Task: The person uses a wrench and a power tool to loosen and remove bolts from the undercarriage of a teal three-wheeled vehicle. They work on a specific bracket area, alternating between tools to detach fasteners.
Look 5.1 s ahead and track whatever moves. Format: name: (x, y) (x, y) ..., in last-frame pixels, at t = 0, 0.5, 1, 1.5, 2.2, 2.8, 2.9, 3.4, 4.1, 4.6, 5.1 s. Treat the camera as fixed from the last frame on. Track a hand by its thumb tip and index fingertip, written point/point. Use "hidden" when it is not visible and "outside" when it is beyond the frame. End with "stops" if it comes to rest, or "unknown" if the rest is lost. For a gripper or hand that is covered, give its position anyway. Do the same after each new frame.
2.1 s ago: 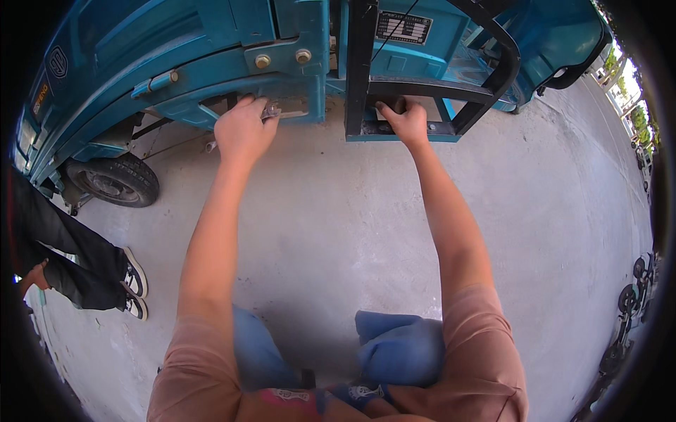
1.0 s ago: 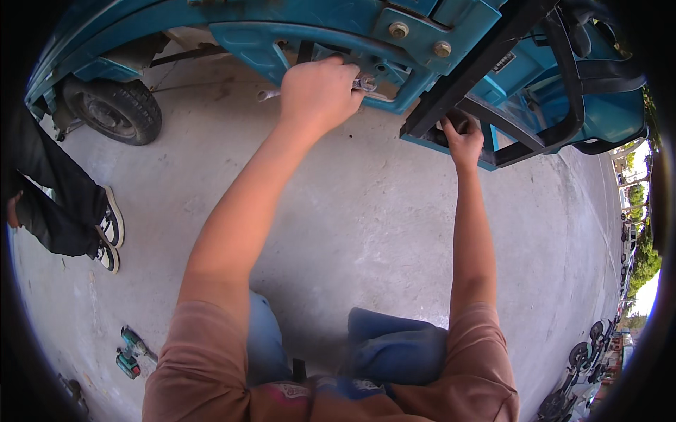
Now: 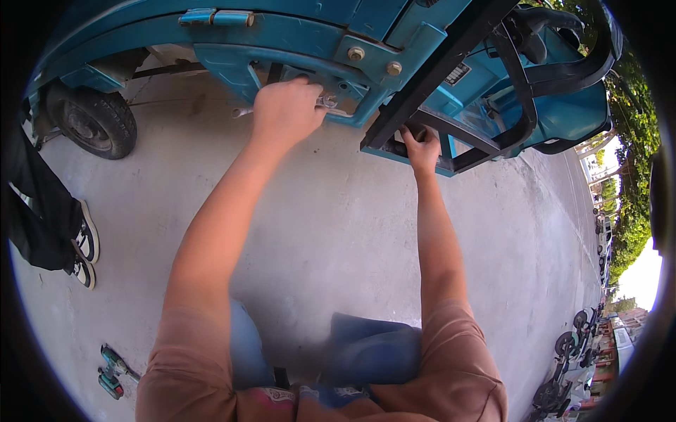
dark squeeze bottle with nozzle: (419, 134) (426, 140) (360, 184) (342, 145) (345, 146) (345, 143) (345, 144) (350, 146) (338, 145) (330, 178) (272, 205)
longer silver combination wrench: (286, 108) (283, 108) (289, 97) (292, 101) (294, 101) (295, 101) (296, 100) (298, 102) (296, 101) (285, 126) (254, 198)
shorter silver combination wrench: (289, 104) (286, 106) (289, 94) (293, 98) (294, 98) (294, 98) (295, 97) (297, 99) (295, 98) (281, 125) (248, 188)
left hand: (321, 105)/(314, 99) (315, 105)/(312, 95) (305, 97)/(296, 85) (304, 99)/(299, 89) (307, 97)/(298, 86) (308, 98)/(299, 86) (308, 99)/(299, 86) (308, 99)/(302, 87) (306, 99)/(302, 87) (302, 120)/(293, 106) (256, 176)/(272, 178)
right hand: (403, 129)/(411, 126) (409, 130)/(415, 135) (363, 190)/(361, 192) (333, 150)/(345, 152) (336, 152)/(352, 149) (336, 150)/(352, 147) (336, 150)/(352, 148) (339, 152)/(353, 153) (330, 152)/(347, 149) (326, 189)/(333, 187) (269, 219)/(275, 199)

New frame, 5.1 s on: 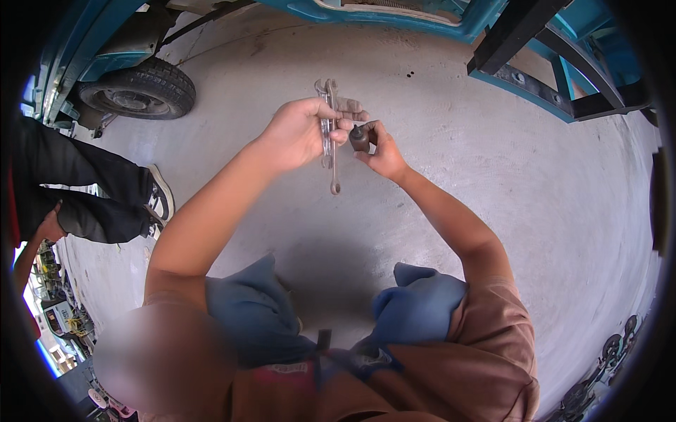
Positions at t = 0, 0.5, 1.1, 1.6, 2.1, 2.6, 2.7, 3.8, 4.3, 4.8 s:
longer silver combination wrench: (334, 137) (342, 160) (369, 179) (392, 195) (444, 117) (433, 63) (431, 63) (419, 65) (427, 65) (425, 56)
shorter silver combination wrench: (324, 124) (331, 151) (359, 167) (381, 180) (380, 73) (377, 29) hidden hidden hidden hidden
left hand: (333, 109)/(355, 110) (339, 138)/(367, 131) (373, 152)/(387, 154) (391, 163)/(401, 168) (380, 75)/(385, 60) (378, 31)/(366, 27) (381, 29)/(368, 27) (379, 30)/(362, 29) (381, 27)/(371, 23) (385, 26)/(373, 24)
right hand: (358, 154)/(365, 132) (378, 160)/(380, 137) (394, 190)/(372, 183) (410, 198)/(403, 195) (448, 128)/(443, 121) (432, 75)/(430, 68) (431, 74)/(429, 67) (420, 72)/(417, 62) (425, 68)/(418, 64) (423, 57)/(419, 54)

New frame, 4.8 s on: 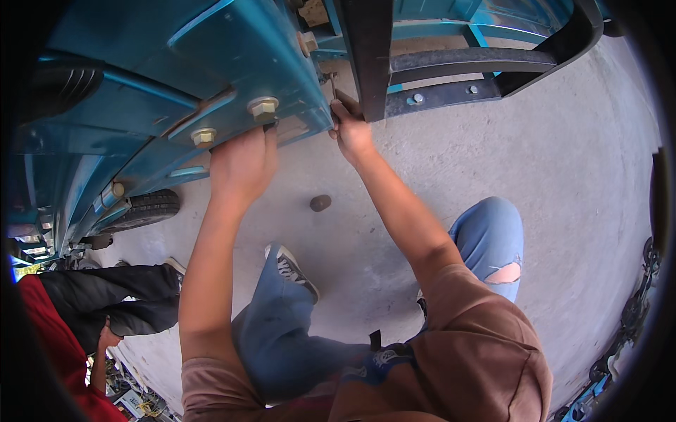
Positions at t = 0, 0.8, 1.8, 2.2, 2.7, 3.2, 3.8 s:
longer silver combination wrench: (336, 100) hidden hidden (372, 139) (347, 135) (341, 90) (337, 85)
shorter silver combination wrench: hidden (307, 174) (299, 165) (316, 162) hidden hidden hidden
left hand: (271, 129)/(264, 126) (305, 165)/(311, 156) (320, 128)/(324, 136) (336, 144)/(336, 151) (348, 123)/(342, 129) (301, 101)/(294, 102) (295, 110)/(292, 115)
right hand: (333, 104)/(330, 100) (347, 88)/(347, 90) (360, 101)/(363, 101) (380, 139)/(379, 139) (350, 147)/(352, 139) (346, 95)/(346, 92) (341, 91)/(342, 85)

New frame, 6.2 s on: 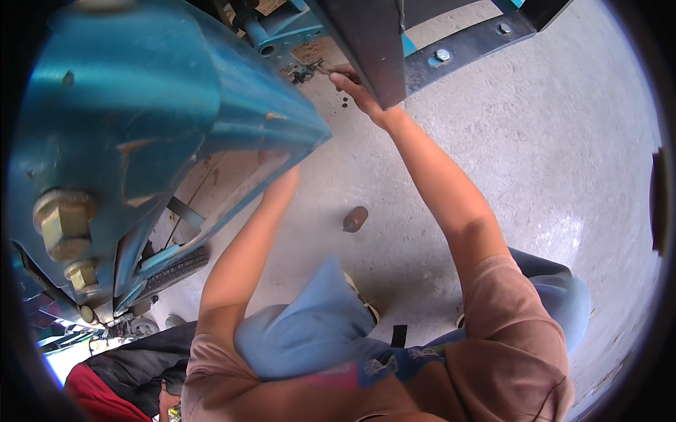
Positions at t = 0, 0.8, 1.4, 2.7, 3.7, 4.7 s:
left hand: (275, 125)/(290, 129) (300, 128)/(307, 141) (304, 125)/(311, 136) (296, 133)/(297, 145) (287, 133)/(294, 143) (290, 143)/(296, 148)
right hand: (337, 78)/(336, 71) (335, 76)/(330, 74) (334, 77)/(330, 76) (336, 76)/(335, 69) (331, 56)/(323, 69) (317, 54)/(311, 58)

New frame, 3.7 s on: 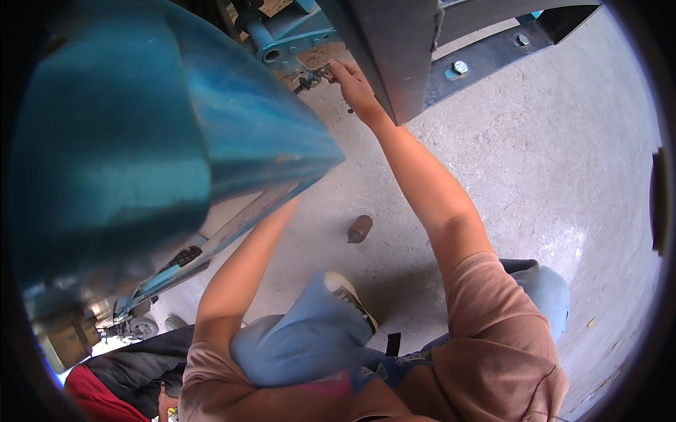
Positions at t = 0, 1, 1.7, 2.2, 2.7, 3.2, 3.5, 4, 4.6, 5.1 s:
left hand: (289, 142)/(296, 152) (292, 152)/(298, 156) (298, 152)/(302, 163) (302, 147)/(309, 161) (313, 137)/(322, 150) (304, 140)/(313, 156) (308, 135)/(318, 150) (303, 143)/(313, 157) (309, 147)/(317, 160) (311, 151)/(316, 163)
right hand: (334, 60)/(326, 74) (320, 59)/(314, 62) (312, 50)/(310, 59) (311, 58)/(310, 69) (320, 65)/(311, 74) (308, 63)/(309, 67) (309, 62)/(305, 64) (310, 59)/(309, 65) (312, 53)/(311, 62) (303, 56)/(311, 68)

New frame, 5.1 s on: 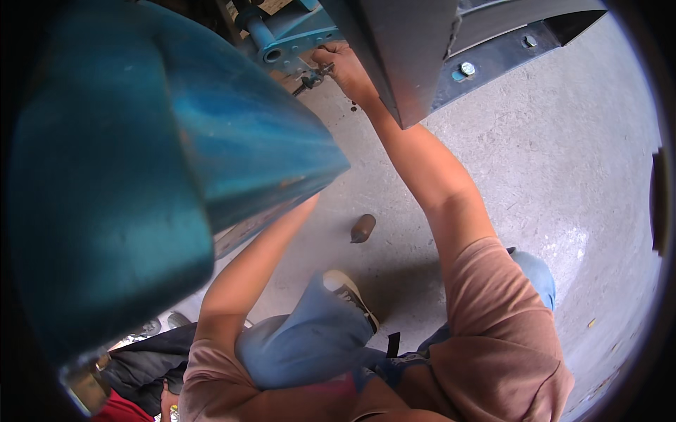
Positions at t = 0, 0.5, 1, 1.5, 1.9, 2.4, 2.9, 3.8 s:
dark squeeze bottle with nozzle: (362, 228) (362, 228) (362, 228) (362, 228) (362, 228) (362, 228) (362, 228) (448, 268)
longer silver combination wrench: hidden hidden hidden hidden (328, 72) (379, 138) (439, 158) (540, 233)
shorter silver combination wrench: hidden hidden hidden hidden hidden (301, 184) (336, 217) (436, 256)
left hand: (316, 149)/(322, 161) (316, 149)/(324, 163) (331, 142)/(340, 154) (322, 149)/(331, 160) (329, 146)/(335, 158) (318, 188)/(319, 183) (353, 243)/(352, 205) (448, 301)/(464, 262)
right hand: (310, 52)/(318, 65) (316, 60)/(314, 66) (327, 61)/(325, 63) (316, 58)/(318, 68) (326, 65)/(327, 77) (367, 107)/(376, 123) (434, 149)/(447, 168) (537, 228)/(523, 231)

